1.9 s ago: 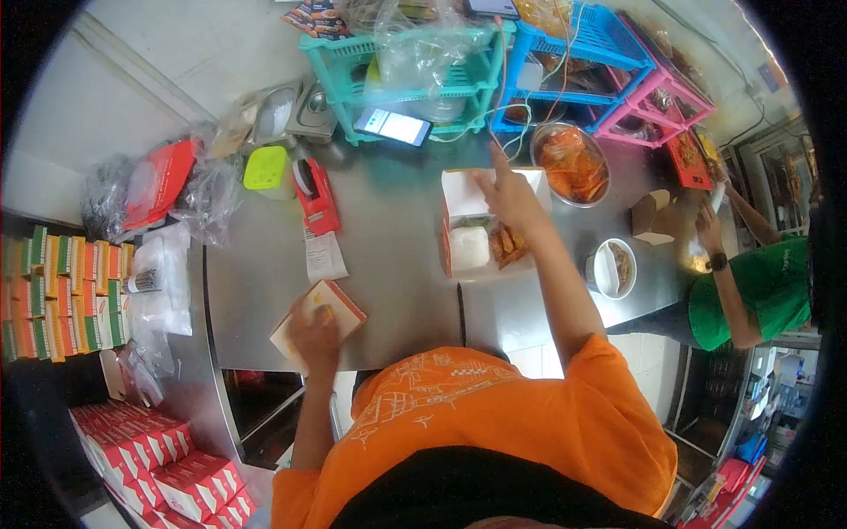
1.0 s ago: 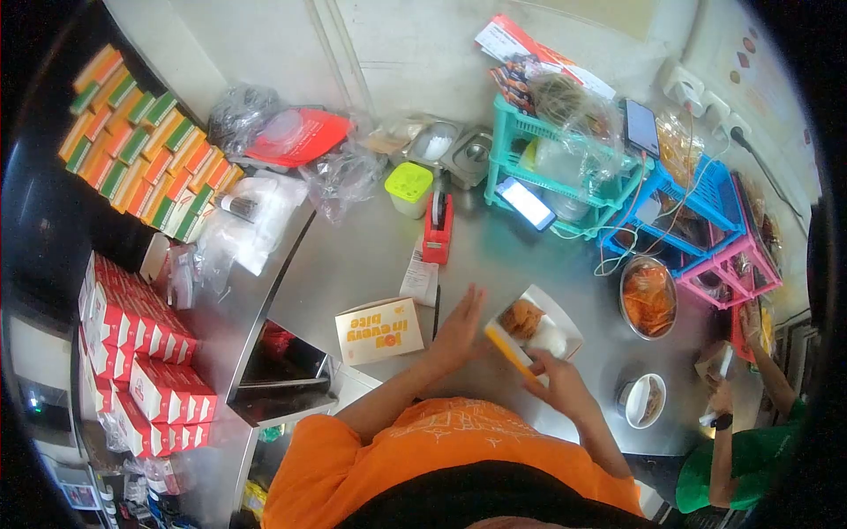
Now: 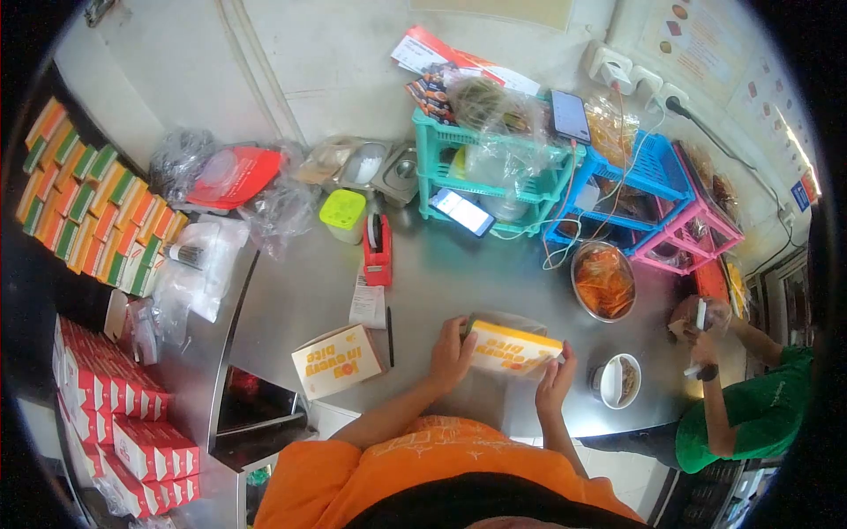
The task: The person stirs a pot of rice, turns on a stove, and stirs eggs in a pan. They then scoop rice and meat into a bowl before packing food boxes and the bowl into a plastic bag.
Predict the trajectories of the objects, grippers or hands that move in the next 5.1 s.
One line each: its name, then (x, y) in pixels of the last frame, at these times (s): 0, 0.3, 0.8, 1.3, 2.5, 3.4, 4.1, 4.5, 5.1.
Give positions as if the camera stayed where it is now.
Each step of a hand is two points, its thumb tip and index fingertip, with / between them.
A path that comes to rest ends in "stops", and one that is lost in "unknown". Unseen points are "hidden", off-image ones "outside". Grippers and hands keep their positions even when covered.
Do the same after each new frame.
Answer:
printed meal box with rice and chicken: (512, 349) (507, 340) (497, 338) (469, 366) stops
clear plastic carrier bag: hidden hidden hidden hidden (182, 296) (145, 244) (73, 219) (196, 269) (260, 380)
left hand: (475, 335)/(464, 321) (478, 326)/(469, 307) (479, 332)/(478, 309) (336, 371)/(313, 355) (181, 290)/(172, 283) (122, 225)/(125, 229) (59, 226)/(68, 221) (179, 320)/(179, 302) (236, 345)/(249, 341)
right hand: (551, 359)/(565, 344) (544, 350)/(556, 334) (523, 330)/(530, 319) (497, 381)/(507, 344) (339, 296)/(340, 268) (310, 291)/(313, 268) (236, 276)/(243, 265) (213, 288)/(218, 275) (275, 393)/(262, 374)

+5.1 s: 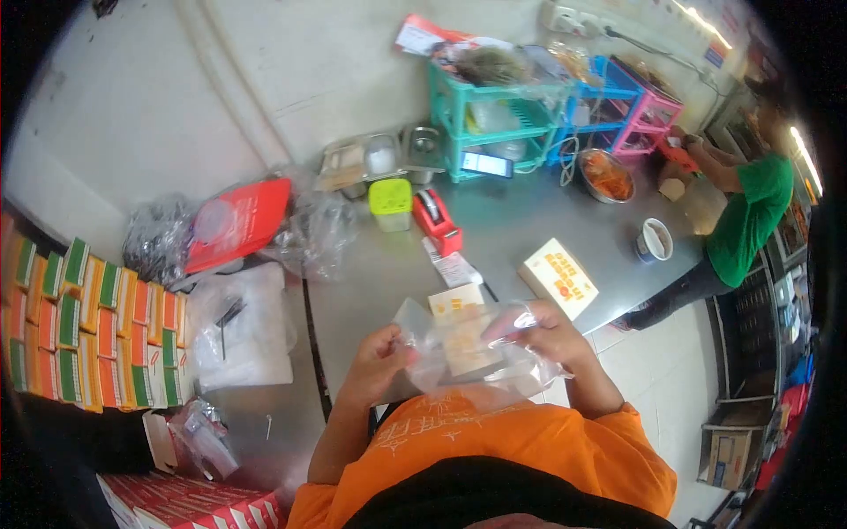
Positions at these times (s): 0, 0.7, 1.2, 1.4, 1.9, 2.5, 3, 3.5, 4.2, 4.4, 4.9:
printed meal box with rice and chicken: (559, 279) (559, 279) (559, 279) (559, 279) (559, 279) (559, 279) (558, 275) (537, 308) (376, 268) (347, 307) (378, 318)
clear plastic carrier bag: (474, 354) (551, 335) (524, 340) (520, 342) (594, 296) (513, 357) (398, 369) (390, 304) (386, 276) (348, 307) (381, 331)
left hand: (410, 349)/(414, 339) (485, 373)/(488, 374) (526, 371)/(531, 367) (476, 348)/(471, 332) (490, 360)/(487, 341) (455, 363)/(429, 328) (344, 410)/(336, 388) (335, 323)/(322, 304) (388, 392)/(392, 376) (285, 325)/(305, 290) (345, 333)/(368, 327)
right hand: (513, 342)/(489, 335) (596, 302)/(596, 281) (549, 367)/(546, 362) (595, 337)/(590, 348) (657, 257)/(656, 255) (577, 367)/(571, 374) (546, 291)/(564, 246) (540, 314)/(534, 262) (380, 269)/(410, 214) (352, 334)/(362, 256) (367, 348)/(362, 302)

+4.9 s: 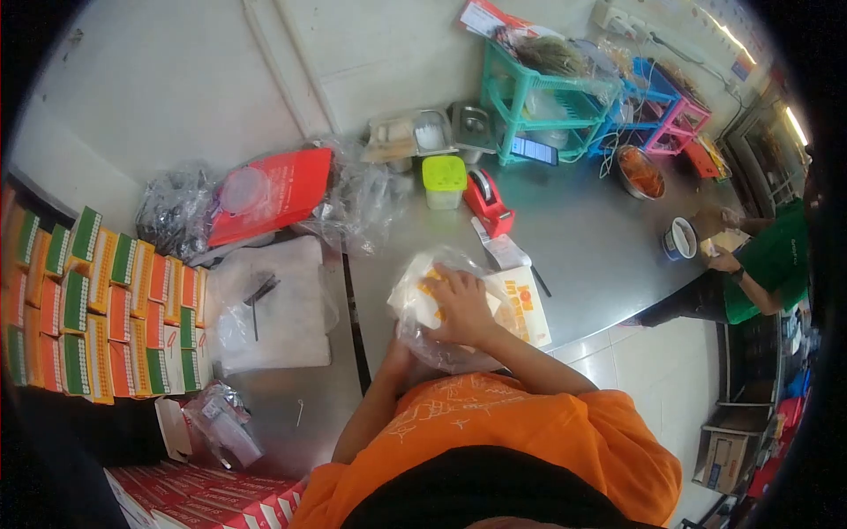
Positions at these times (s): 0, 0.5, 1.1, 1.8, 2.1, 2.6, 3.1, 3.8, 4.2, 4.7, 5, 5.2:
printed meal box with rice and chicken: (439, 298) (425, 325) (402, 361) (402, 361) (402, 361) (402, 361) (402, 361) (402, 361) hidden hidden hidden hidden
printed meal box with orange sides: (517, 308) (517, 308) (516, 310) (517, 302) (522, 303) (523, 301) (521, 300) (433, 308) (422, 361) (419, 349) (458, 295) (455, 288)
clear plastic carrier bag: (441, 311) (424, 330) (433, 334) (432, 354) (415, 358) (383, 363) (387, 364) (356, 376) (382, 367) (431, 346) (494, 271) (481, 262)
left hand: (400, 312)/(421, 307) (382, 325)/(381, 322) (367, 353)/(356, 353) (354, 390)/(366, 407) (379, 363)/(381, 371) (320, 366)/(328, 351) (321, 361)/(328, 343) (296, 382)/(338, 350) (286, 357)/(319, 332) (322, 345)/(317, 358) (376, 299)/(370, 313) (400, 298)/(394, 306)
right hand: (429, 328)/(427, 280) (422, 343)/(408, 310) (482, 298)/(496, 262) (485, 303)/(489, 261) (501, 326)/(516, 274) (501, 314)/(515, 278) (500, 314)/(516, 285) (417, 366)/(442, 262) (417, 391)/(385, 363) (509, 345)/(523, 328) (560, 246)/(560, 238) (539, 134)/(537, 124)

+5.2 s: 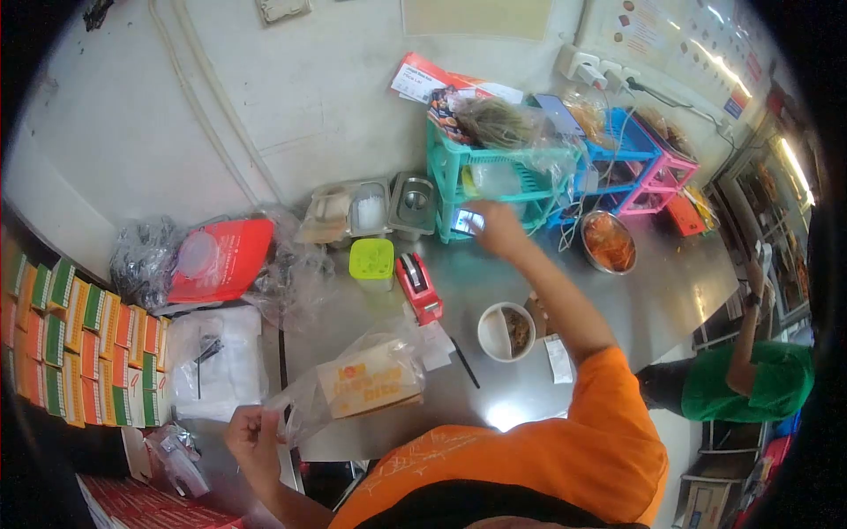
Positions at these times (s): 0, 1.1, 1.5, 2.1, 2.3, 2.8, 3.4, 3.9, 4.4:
printed meal box with orange sides: (372, 380) (372, 380) (372, 380) (372, 380) (372, 380) (372, 380) (372, 380) (372, 380) (346, 372)
clear plastic carrier bag: (357, 382) (348, 390) (336, 409) (380, 392) (358, 400) (366, 438) (361, 411) (407, 426) (400, 448)
thin clear plastic sleeve: hidden (464, 234) (346, 380) hidden hidden hidden hidden hidden hidden
left hand: (271, 411)/(268, 416) (266, 418)/(245, 379) (313, 430)/(281, 387) (344, 426)/(344, 416) (256, 409)/(243, 385) (335, 440)/(318, 396) (367, 438)/(352, 373) (348, 452)/(337, 398) (351, 453)/(360, 425)
right hand: (467, 223)/(466, 209) (477, 289)/(469, 274) (358, 447)/(394, 443) (423, 375)/(416, 357) (437, 359)/(428, 348) (346, 428)/(344, 415) (363, 410)/(365, 368) (329, 434)/(325, 419) (436, 413)/(404, 456)

